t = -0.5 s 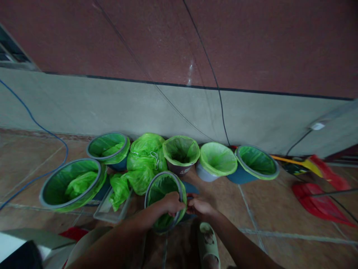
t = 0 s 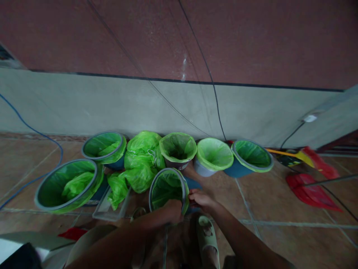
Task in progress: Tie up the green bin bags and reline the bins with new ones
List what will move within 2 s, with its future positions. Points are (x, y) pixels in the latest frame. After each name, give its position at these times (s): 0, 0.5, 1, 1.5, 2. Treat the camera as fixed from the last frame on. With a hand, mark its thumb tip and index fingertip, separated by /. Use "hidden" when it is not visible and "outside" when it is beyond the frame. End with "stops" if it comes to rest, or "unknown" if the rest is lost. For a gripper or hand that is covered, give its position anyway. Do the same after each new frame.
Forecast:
blue bin with grey rim and green liner: (170, 194) (173, 201) (173, 208) (170, 194) (171, 199)
left hand: (181, 220)/(181, 218) (183, 227)/(180, 223) (190, 193)/(190, 199) (187, 203)/(185, 203) (190, 222)/(186, 216)

